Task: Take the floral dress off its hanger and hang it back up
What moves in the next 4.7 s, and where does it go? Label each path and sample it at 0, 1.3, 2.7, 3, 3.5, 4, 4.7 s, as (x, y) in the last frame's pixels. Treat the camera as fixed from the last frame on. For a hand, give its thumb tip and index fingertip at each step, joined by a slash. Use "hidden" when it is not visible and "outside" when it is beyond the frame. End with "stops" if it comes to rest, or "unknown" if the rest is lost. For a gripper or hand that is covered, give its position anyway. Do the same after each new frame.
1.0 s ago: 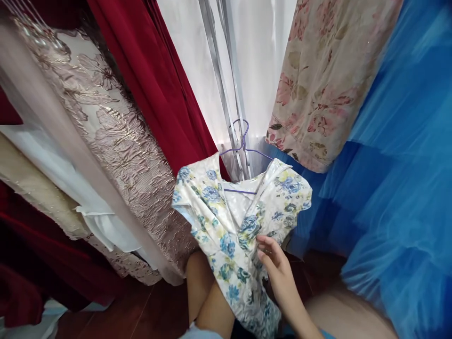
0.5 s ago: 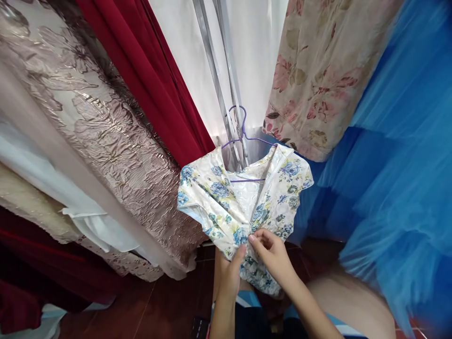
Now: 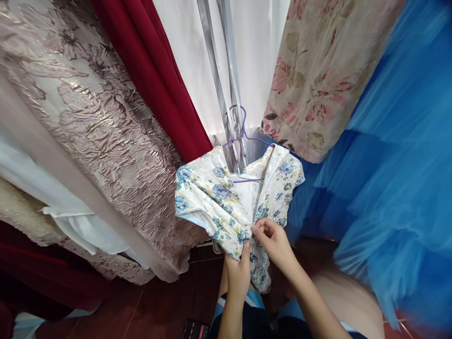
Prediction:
white dress with blue flowers: (240, 215) (238, 215) (239, 205) (238, 202) (242, 203) (251, 199) (255, 193)
left hand: (248, 242)/(234, 228) (249, 246)/(235, 230) (243, 238)/(234, 228) (243, 240)/(234, 229) (243, 242)/(235, 232) (203, 218)/(193, 206) (255, 172)/(255, 177)
right hand: (252, 226)/(254, 232) (250, 201)/(251, 211) (246, 158)/(246, 163) (246, 151)/(247, 154) (247, 137)/(250, 139) (246, 158)/(252, 168) (259, 175)/(262, 184)

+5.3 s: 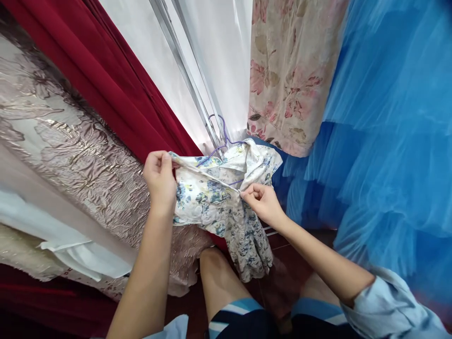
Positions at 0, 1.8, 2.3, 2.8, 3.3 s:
white dress with blue flowers: (232, 198) (281, 249) (270, 242) (239, 207) (225, 221)
left hand: (166, 154)/(168, 159) (265, 269)/(264, 240) (209, 243)/(215, 246) (185, 193)/(193, 189) (200, 164)/(206, 157)
right hand: (241, 195)/(248, 202) (267, 204)/(265, 209) (284, 193)/(288, 195) (256, 168)/(252, 160) (249, 185)/(255, 192)

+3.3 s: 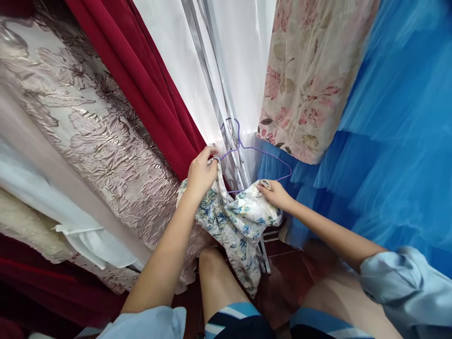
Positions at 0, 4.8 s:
right hand: (258, 186)/(263, 193) (264, 244)/(267, 256)

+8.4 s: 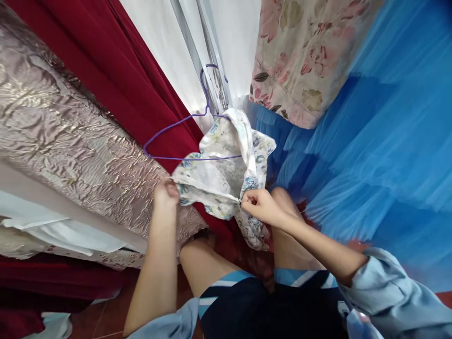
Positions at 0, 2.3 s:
white dress with blue flowers: (230, 179) (230, 189)
left hand: (165, 164)/(167, 179) (162, 154)/(170, 151)
right hand: (246, 206)/(249, 212) (259, 162)/(260, 169)

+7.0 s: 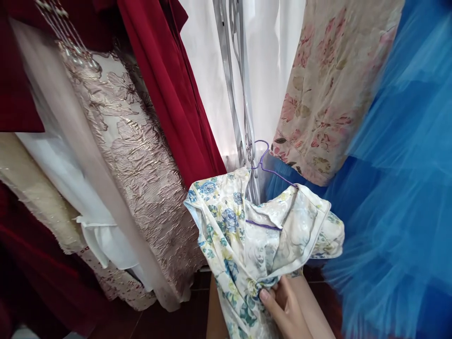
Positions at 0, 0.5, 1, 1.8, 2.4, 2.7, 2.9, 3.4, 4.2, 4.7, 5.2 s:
white dress with blue flowers: (251, 254) (256, 248) (252, 246) (252, 236) (256, 240) (258, 239) (259, 237) (262, 234) (266, 225) (254, 222) (255, 224)
right hand: (264, 288)/(260, 261) (279, 287)/(274, 286) (274, 286)/(269, 287) (267, 298)/(275, 310) (273, 292)/(273, 308) (271, 266)/(275, 282) (268, 224)/(272, 236) (270, 190)/(274, 200) (267, 200)/(271, 207) (273, 231)/(276, 236) (265, 213)/(265, 198)

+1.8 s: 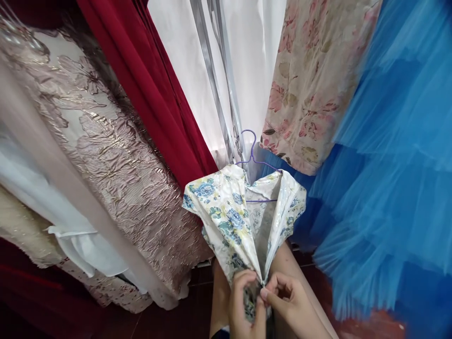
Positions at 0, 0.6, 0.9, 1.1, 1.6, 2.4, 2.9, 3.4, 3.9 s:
white dress with blue flowers: (244, 231) (249, 234) (251, 233) (251, 231) (253, 228) (257, 219) (245, 217) (248, 218) (248, 268)
purple wire hanger: (253, 169) (253, 169) (253, 169) (253, 169) (253, 169) (253, 169) (253, 169) (253, 169) (233, 175)
left hand: (257, 292)/(250, 284) (260, 290)/(264, 289) (259, 287)/(263, 292) (258, 291)/(261, 294) (264, 287)/(268, 291) (251, 180)/(252, 185) (191, 176)/(194, 183) (223, 215)/(224, 214) (234, 230)/(238, 236)
right hand: (260, 291)/(269, 301) (266, 285)/(267, 299) (263, 260)/(268, 274) (259, 219)/(263, 229) (259, 184)/(263, 194) (257, 194)/(262, 201) (264, 224)/(267, 228) (257, 206)/(256, 191) (245, 210)/(241, 195)

